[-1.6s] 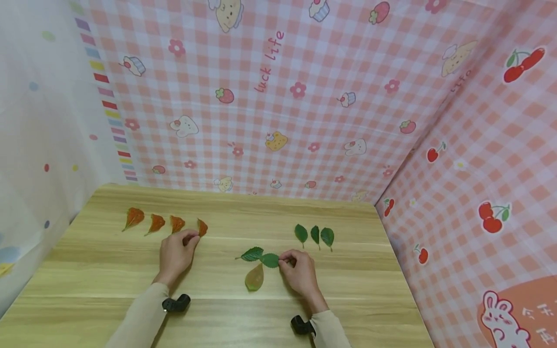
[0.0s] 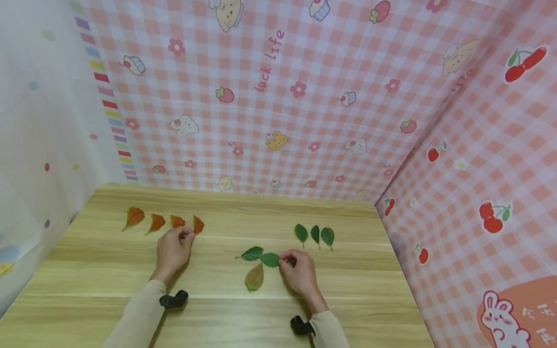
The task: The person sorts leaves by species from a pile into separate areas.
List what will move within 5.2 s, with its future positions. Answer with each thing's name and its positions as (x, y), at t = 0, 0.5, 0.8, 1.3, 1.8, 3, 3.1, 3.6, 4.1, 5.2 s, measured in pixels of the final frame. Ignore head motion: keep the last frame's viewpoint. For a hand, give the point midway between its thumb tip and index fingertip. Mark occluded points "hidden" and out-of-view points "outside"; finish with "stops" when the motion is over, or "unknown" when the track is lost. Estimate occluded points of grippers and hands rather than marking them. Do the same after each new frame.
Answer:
oval green leaf: (271, 260) (271, 260) (272, 258) (277, 259) (283, 252) (290, 253) (291, 251) (296, 253) (299, 250) (311, 242)
right hand: (278, 256) (278, 257) (280, 258) (285, 256) (289, 250) (296, 245) (297, 245) (300, 244) (299, 243) (309, 242)

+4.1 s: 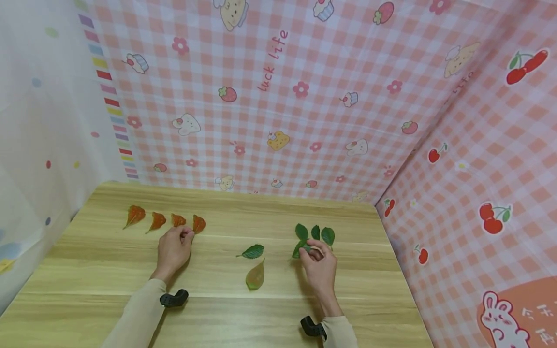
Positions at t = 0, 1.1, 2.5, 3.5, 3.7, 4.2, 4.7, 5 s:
oval green leaf: (299, 249) (312, 241) (345, 236) stops
right hand: (300, 243) (310, 242) (343, 237) stops

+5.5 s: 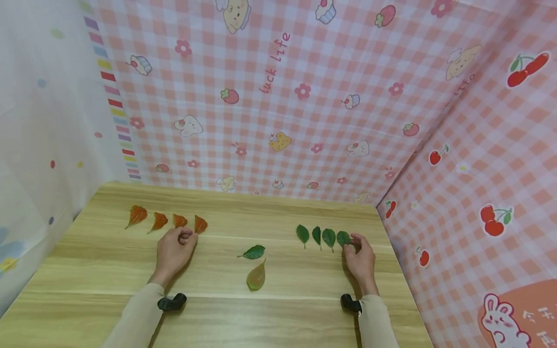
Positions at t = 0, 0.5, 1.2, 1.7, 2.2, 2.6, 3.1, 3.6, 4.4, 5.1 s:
orange leaf with yellowish underside: (257, 276) (257, 276) (257, 276) (257, 276) (258, 277) (258, 277) (257, 278) (255, 276) (244, 273) (233, 260)
left hand: (197, 231) (195, 233) (238, 266) (252, 281) (254, 282) (254, 282) (253, 281) (250, 274) (243, 264) (238, 257)
right hand: (344, 236) (345, 239) (297, 242) (273, 244) (262, 241) (258, 244) stops

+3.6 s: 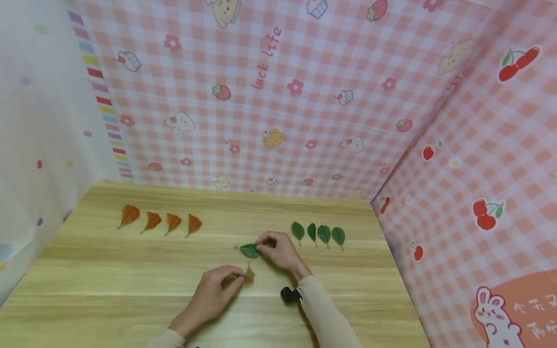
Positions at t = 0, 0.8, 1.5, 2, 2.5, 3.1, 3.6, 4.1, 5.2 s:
orange leaf with yellowish underside: (250, 275) (239, 271) (228, 258) (231, 255) (223, 252) (221, 246) (216, 233) (214, 228) (212, 226)
left hand: (245, 272) (238, 262) (232, 255) (232, 256) (224, 252) (221, 246) (216, 235) (216, 231) (212, 231)

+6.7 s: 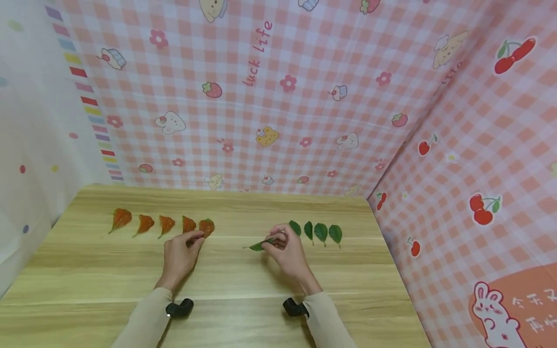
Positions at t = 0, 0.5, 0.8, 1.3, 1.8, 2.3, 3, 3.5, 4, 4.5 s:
pointed dark green leaf: (259, 246) (263, 247) (268, 241) (273, 238) (282, 233) (293, 228) (340, 225) (355, 228) (349, 234) (347, 234)
right hand: (266, 237) (266, 239) (270, 235) (274, 235) (280, 233) (295, 231) (336, 226) (351, 229) (345, 234) (345, 233)

